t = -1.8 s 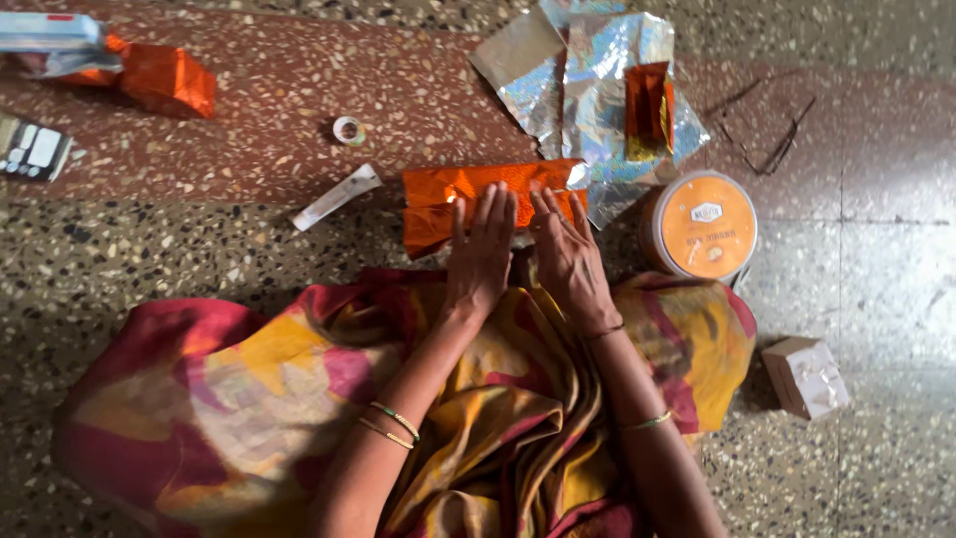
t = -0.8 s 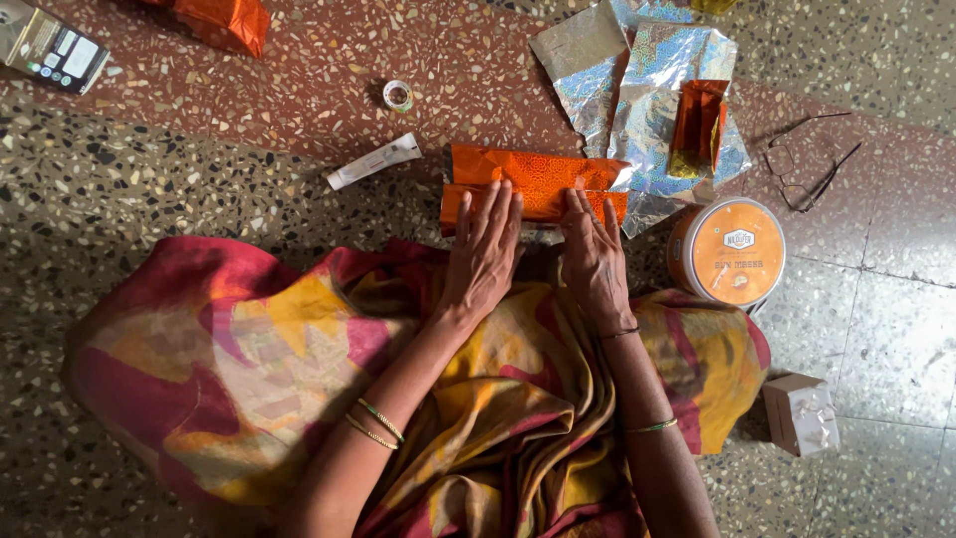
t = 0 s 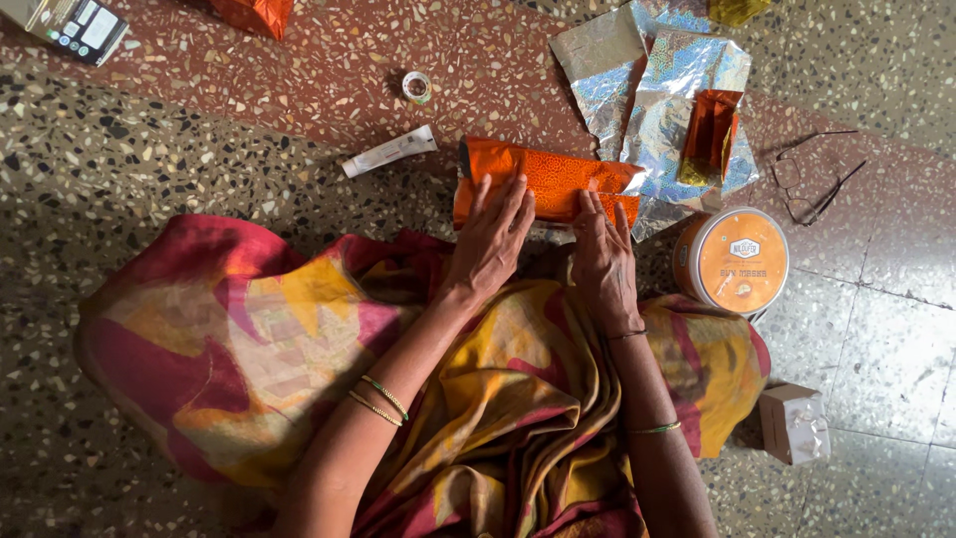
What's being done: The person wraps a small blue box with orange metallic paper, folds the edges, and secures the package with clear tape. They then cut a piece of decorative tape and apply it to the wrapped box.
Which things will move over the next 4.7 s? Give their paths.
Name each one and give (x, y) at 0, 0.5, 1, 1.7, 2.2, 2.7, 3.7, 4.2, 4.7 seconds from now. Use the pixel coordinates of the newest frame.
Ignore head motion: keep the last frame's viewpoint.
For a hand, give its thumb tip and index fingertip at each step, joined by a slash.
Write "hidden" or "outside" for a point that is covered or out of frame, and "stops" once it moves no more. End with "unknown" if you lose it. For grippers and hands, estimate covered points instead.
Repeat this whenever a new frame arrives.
box wrapped in orange metallic paper: (548, 185) (549, 183) (550, 183) (547, 181) (548, 183) (546, 185) (606, 198) stops
left hand: (514, 225)/(527, 192) (519, 219)/(531, 178) (517, 221)/(530, 179) (522, 219)/(528, 177) (521, 219)/(526, 177) (524, 218)/(531, 177) (661, 394)/(654, 390) (701, 443)/(673, 432) (589, 309)/(537, 319)
right hand: (586, 232)/(588, 193) (588, 232)/(586, 199) (575, 196)/(576, 190) (551, 175)/(556, 169) (550, 179)/(549, 167) (565, 197)/(565, 163) (722, 246)/(720, 238) (692, 263)/(693, 256) (655, 287)/(657, 274)

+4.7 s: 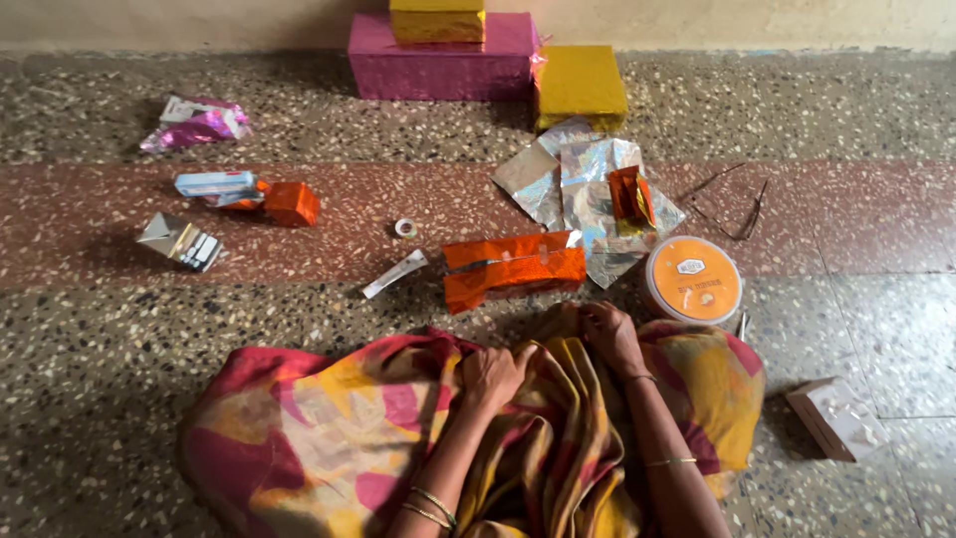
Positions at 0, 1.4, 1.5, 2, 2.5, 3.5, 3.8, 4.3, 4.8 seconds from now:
small tape roll with green and yellow core: (405, 227) (405, 227) (405, 227) (467, 298) (539, 300) (548, 308) stops
left hand: (532, 344)/(502, 370) (418, 256)/(413, 252) (413, 242)/(400, 224) (478, 286)/(469, 260) (517, 292)/(510, 249) (518, 283)/(522, 266) stops
right hand: (583, 314)/(582, 305) (592, 268)/(590, 262) (583, 262)/(582, 256) (580, 269)/(577, 263) (536, 288)/(534, 286) (544, 295)/(538, 292) stops

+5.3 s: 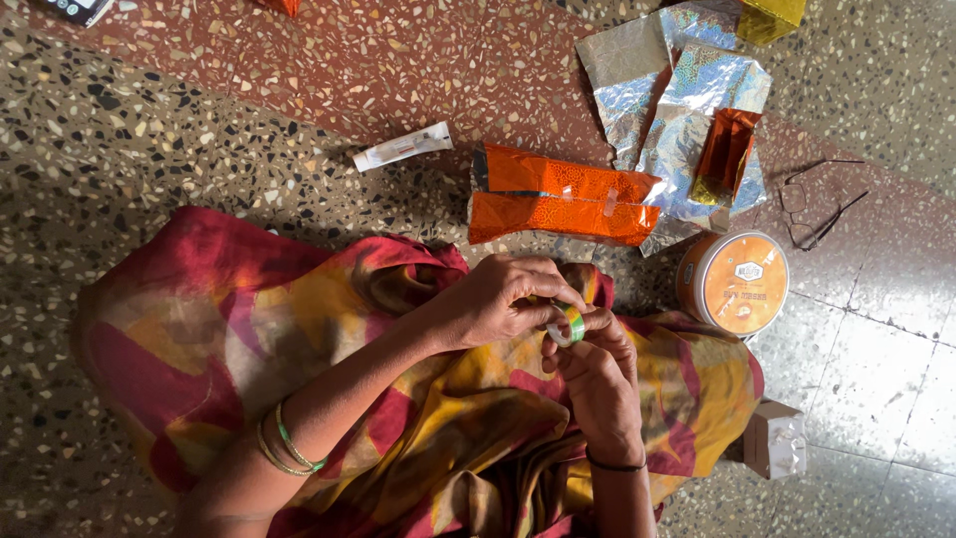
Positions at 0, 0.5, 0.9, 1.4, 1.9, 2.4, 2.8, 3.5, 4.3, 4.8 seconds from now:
small tape roll with green and yellow core: (566, 326) (567, 322) (565, 320) (565, 318) (564, 317) (561, 314) (559, 314) (557, 313) (572, 300) (570, 308)
left hand: (558, 319)/(581, 306) (562, 314)/(575, 296) (562, 313)/(572, 293) (561, 311)/(571, 291) (558, 312)/(570, 291) (554, 305)/(568, 288) (554, 306)/(568, 288) (551, 304)/(565, 287) (543, 306)/(553, 288) (534, 315)/(556, 299)
right hand: (581, 346)/(576, 335) (576, 342)/(576, 326) (580, 342)/(575, 324) (570, 341)/(570, 319) (573, 338)/(573, 319) (564, 336)/(570, 320) (565, 334)/(568, 319) (565, 333)/(565, 317) (570, 325)/(577, 305) (580, 321)/(578, 310)

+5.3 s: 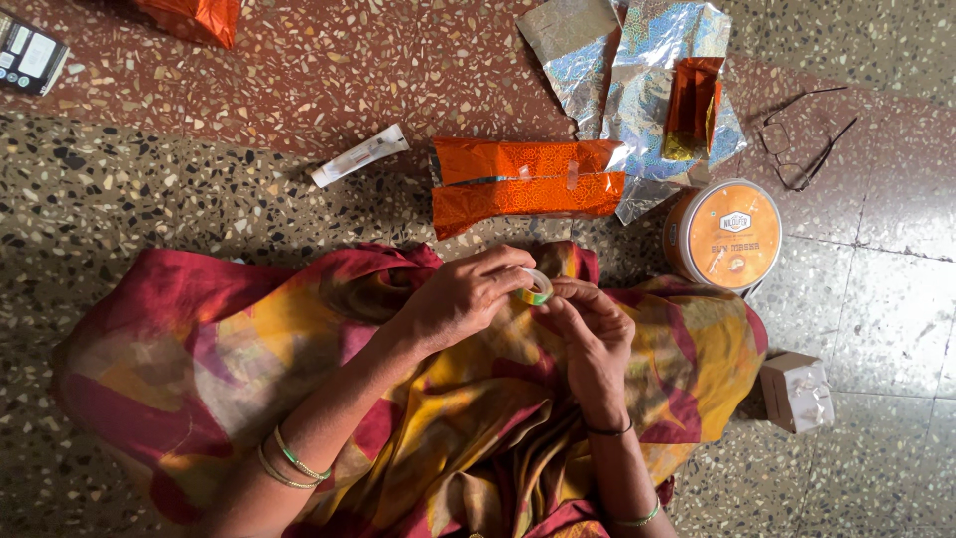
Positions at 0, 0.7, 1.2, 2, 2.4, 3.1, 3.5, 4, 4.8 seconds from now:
small tape roll with green and yellow core: (533, 287) (525, 296) (531, 300) (522, 296) (527, 296) (523, 314) (523, 305) (514, 298) (514, 260)
left hand: (509, 296)/(527, 281) (530, 314)/(522, 299) (519, 317)/(522, 300) (524, 314)/(520, 297) (530, 318)/(548, 286) (513, 331)/(547, 307) (523, 332)/(547, 301) (530, 323)/(546, 300) (522, 304)/(539, 266)
right hand: (556, 301)/(554, 287) (539, 310)/(542, 298) (570, 308)/(563, 302) (559, 311)/(555, 303) (546, 316)/(546, 301) (569, 322)/(566, 321) (551, 320)/(555, 308) (522, 331)/(537, 316) (511, 340)/(516, 334)

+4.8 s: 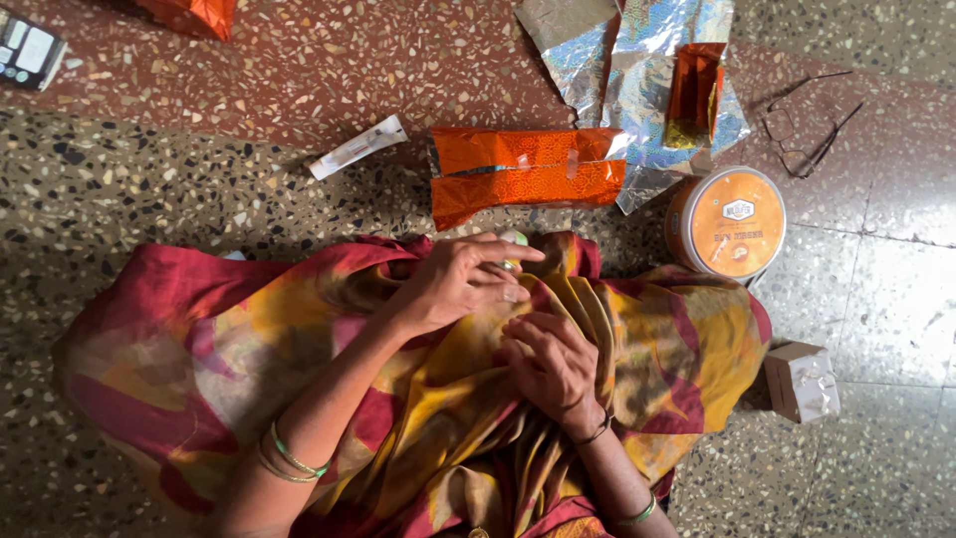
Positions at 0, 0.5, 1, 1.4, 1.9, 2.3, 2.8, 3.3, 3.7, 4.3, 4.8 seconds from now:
small tape roll with green and yellow core: (511, 251) (438, 184) (318, 142) (327, 152) (354, 167) (397, 184) (448, 226) (459, 251) (477, 238) (498, 275) (497, 280)
grey-handled scissors: (754, 279) (754, 279) (754, 279) (754, 279) (754, 279) (756, 295) (770, 302) (793, 313) (569, 352) (528, 352) (531, 352)
left hand: (520, 295)/(537, 257) (457, 233)/(464, 191) (348, 178)/(336, 138) (352, 186)/(344, 151) (373, 204)/(370, 162) (413, 237)/(418, 193) (456, 283)/(475, 210) (466, 298)/(491, 225) (465, 288)/(500, 226) (473, 333)/(532, 271) (480, 350)/(533, 268)
right hand: (509, 332)/(513, 326) (505, 336)/(513, 327) (504, 338)/(512, 324) (633, 331)/(629, 303) (723, 360)/(740, 348) (745, 350)/(743, 339) (741, 374)/(738, 362) (764, 365)/(749, 338) (582, 413)/(572, 378) (557, 414)/(548, 377) (547, 404)/(554, 374)

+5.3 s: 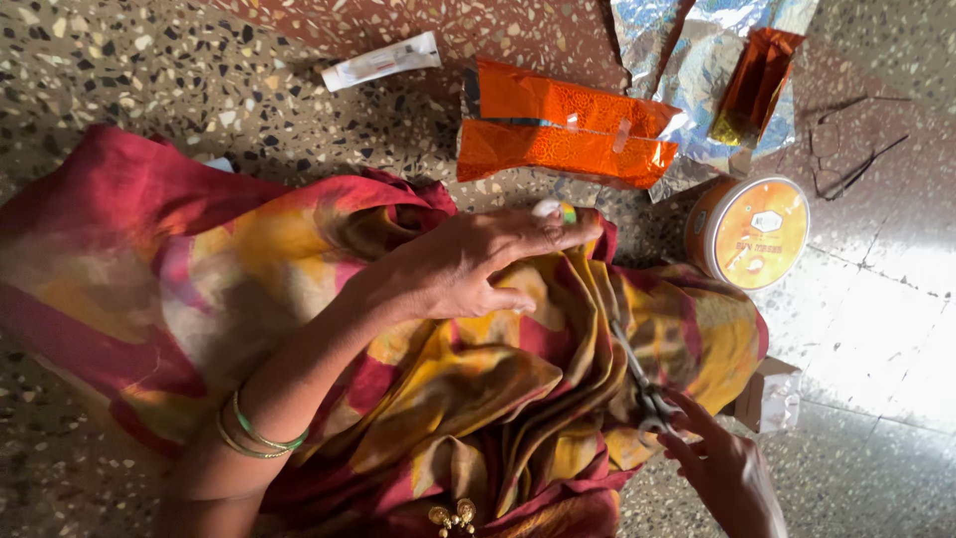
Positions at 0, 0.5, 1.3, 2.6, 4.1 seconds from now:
small tape roll with green and yellow core: (556, 215) (578, 236) (572, 241) (554, 226) (545, 223)
left hand: (532, 314)/(596, 227) (561, 337)/(615, 256) (555, 325)/(609, 258) (552, 308)/(591, 235) (543, 277)/(579, 231)
right hand: (658, 434)/(669, 388) (548, 346)/(533, 316) (562, 317)/(555, 307) (558, 319)/(559, 316) (727, 233)/(753, 232)

